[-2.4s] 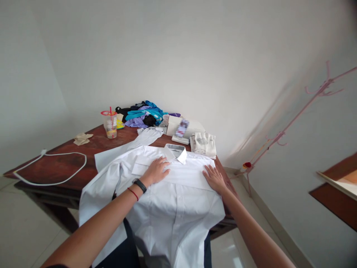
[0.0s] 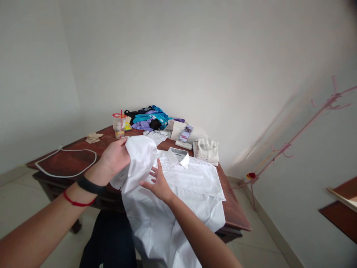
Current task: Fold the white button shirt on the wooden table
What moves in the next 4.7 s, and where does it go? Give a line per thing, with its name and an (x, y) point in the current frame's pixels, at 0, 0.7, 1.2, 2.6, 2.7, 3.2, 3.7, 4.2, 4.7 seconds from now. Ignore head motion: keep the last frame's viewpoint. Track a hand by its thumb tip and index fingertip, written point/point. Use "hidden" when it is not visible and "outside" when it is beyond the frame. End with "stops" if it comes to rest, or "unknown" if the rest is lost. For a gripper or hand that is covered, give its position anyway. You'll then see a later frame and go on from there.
left hand: (132, 136)/(138, 137) (128, 169)/(128, 155) (124, 174)/(125, 172) (153, 173)/(154, 161) (152, 174)/(153, 161) (137, 177)/(136, 168) (132, 175)/(144, 167) (134, 182)/(144, 168) (156, 157)/(158, 153)
right hand: (139, 184)/(159, 158) (159, 163)/(160, 158) (146, 174)/(144, 174) (207, 135)/(207, 134) (209, 135)/(209, 134) (216, 165)/(214, 162) unknown

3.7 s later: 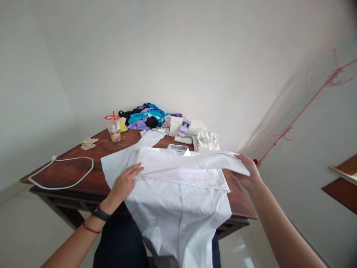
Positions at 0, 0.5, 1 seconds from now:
left hand: (132, 178)/(144, 168) (135, 185)/(144, 169) (155, 156)/(157, 152)

